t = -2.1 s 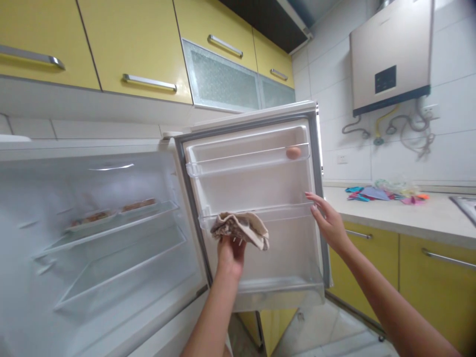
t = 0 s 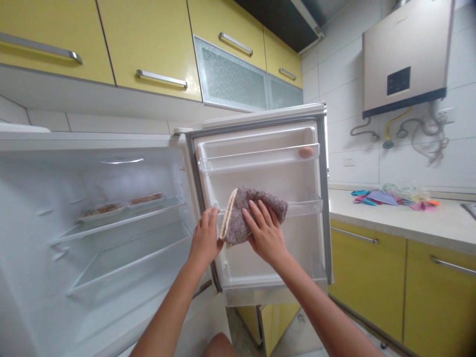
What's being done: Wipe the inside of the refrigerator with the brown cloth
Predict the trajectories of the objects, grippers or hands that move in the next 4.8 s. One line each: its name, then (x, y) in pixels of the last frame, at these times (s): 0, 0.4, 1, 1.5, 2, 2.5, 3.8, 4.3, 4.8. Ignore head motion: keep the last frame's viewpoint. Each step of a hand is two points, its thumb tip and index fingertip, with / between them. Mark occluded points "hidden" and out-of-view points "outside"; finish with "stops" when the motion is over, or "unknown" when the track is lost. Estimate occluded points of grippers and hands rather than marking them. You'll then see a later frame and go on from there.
brown patterned cloth: (251, 213) (285, 208) (310, 205) (230, 219) (280, 211) (305, 205) (304, 204) (261, 219) (235, 221)
left hand: (219, 232)/(219, 210) (217, 230)/(219, 211) (220, 229)/(221, 209) (214, 231)/(221, 208) (211, 234)/(218, 209) (214, 237)/(218, 209) (217, 237)/(224, 212) (215, 242)/(219, 210) unknown
right hand: (250, 231)/(243, 210) (279, 224)/(277, 204) (308, 205)/(323, 202) (228, 218)/(230, 213) (277, 210)/(284, 207) (289, 214)/(310, 197) (297, 214)/(316, 198) (257, 217)/(255, 212) (230, 220)/(229, 216)

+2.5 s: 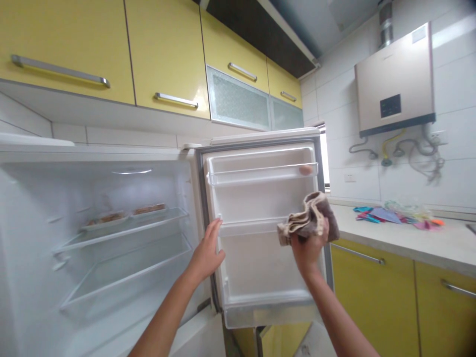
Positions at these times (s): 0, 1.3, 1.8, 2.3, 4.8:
brown patterned cloth: (309, 220) (308, 220) (265, 233) (239, 235) (300, 180)
right hand: (292, 229)/(313, 213) (301, 229)/(319, 214) (261, 231)/(259, 226) (234, 233)/(233, 229) (291, 192)/(305, 171)

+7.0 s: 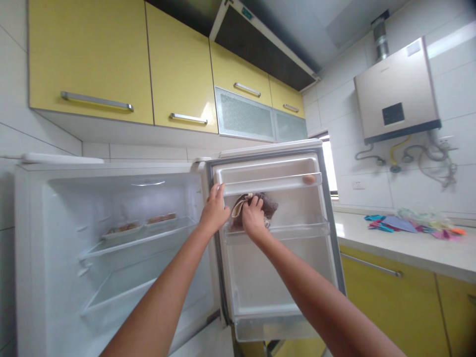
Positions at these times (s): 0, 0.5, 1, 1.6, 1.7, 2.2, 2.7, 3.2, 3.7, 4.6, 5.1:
brown patterned cloth: (251, 209) (253, 211) (297, 205) (257, 221) (245, 223) (262, 211) (278, 207) (232, 215) (230, 218) (223, 215) (192, 230)
left hand: (224, 206)/(226, 182) (221, 206)/(226, 183) (219, 206)/(224, 184) (220, 208)/(225, 185) (221, 209)/(224, 185) (221, 209)/(223, 185) (223, 210)/(224, 184) (208, 221)/(211, 220) (227, 224)/(217, 210) (218, 223)/(214, 217) unknown
right hand: (247, 208)/(244, 204) (257, 215)/(245, 212) (302, 208)/(294, 198) (257, 225)/(255, 220) (245, 226)/(244, 221) (269, 208)/(266, 203) (284, 205)/(289, 197) (236, 208)/(231, 209) (231, 212)/(225, 211) (227, 214)/(223, 207) (200, 242)/(196, 229)

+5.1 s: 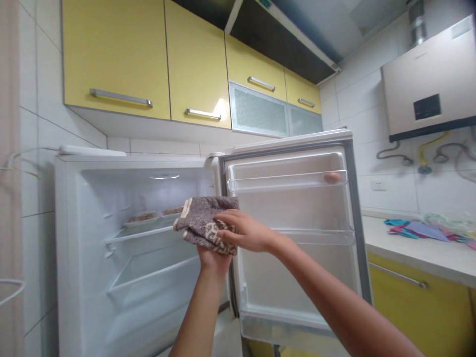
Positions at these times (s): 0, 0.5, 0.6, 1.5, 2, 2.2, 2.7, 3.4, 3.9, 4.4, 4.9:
brown patterned cloth: (208, 222) (216, 212) (216, 214) (216, 261) (214, 290) (212, 294) (214, 289) (207, 204) (262, 193) (314, 182) (295, 179)
right hand: (216, 235)/(211, 222) (223, 246)/(216, 215) (225, 239)/(219, 212) (235, 222)/(233, 226) (242, 213)/(243, 222) unknown

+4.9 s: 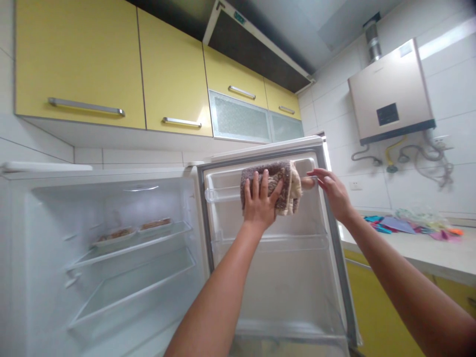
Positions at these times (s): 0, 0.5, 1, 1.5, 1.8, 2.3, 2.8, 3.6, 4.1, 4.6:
brown patterned cloth: (271, 187) (259, 197) (246, 209) (221, 211) (216, 210) (217, 203) (269, 199) (203, 210) (244, 188) (317, 180)
right hand: (324, 177)/(314, 172) (321, 178)/(312, 174) (319, 180)/(310, 175) (318, 185)/(311, 174) (319, 189)/(311, 175) (320, 188)/(311, 175) (322, 183)/(311, 174) (321, 182)/(311, 175) unknown

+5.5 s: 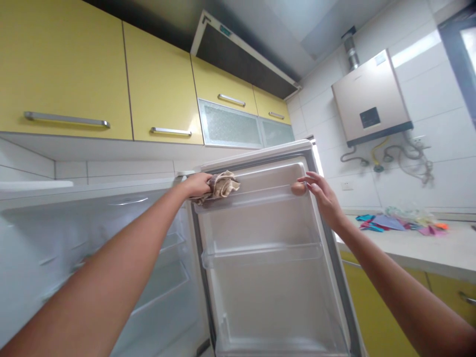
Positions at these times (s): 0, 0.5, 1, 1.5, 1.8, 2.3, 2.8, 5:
brown patterned cloth: (219, 186) (249, 189) (287, 182) (248, 190) (227, 194) (234, 193) (272, 187) (258, 212)
left hand: (214, 192)/(217, 188) (245, 193)/(247, 191) (279, 183)/(284, 181) (238, 190)/(241, 188) (216, 194)/(219, 193) (233, 197)/(233, 198) (272, 195)/(268, 192) (246, 202)/(262, 199)
right hand: (311, 183)/(306, 174) (309, 184)/(305, 175) (302, 186)/(296, 180) (300, 189)/(296, 182) (301, 189)/(296, 181) (302, 188)/(297, 182) (301, 188)/(296, 182) (315, 200)/(312, 197)

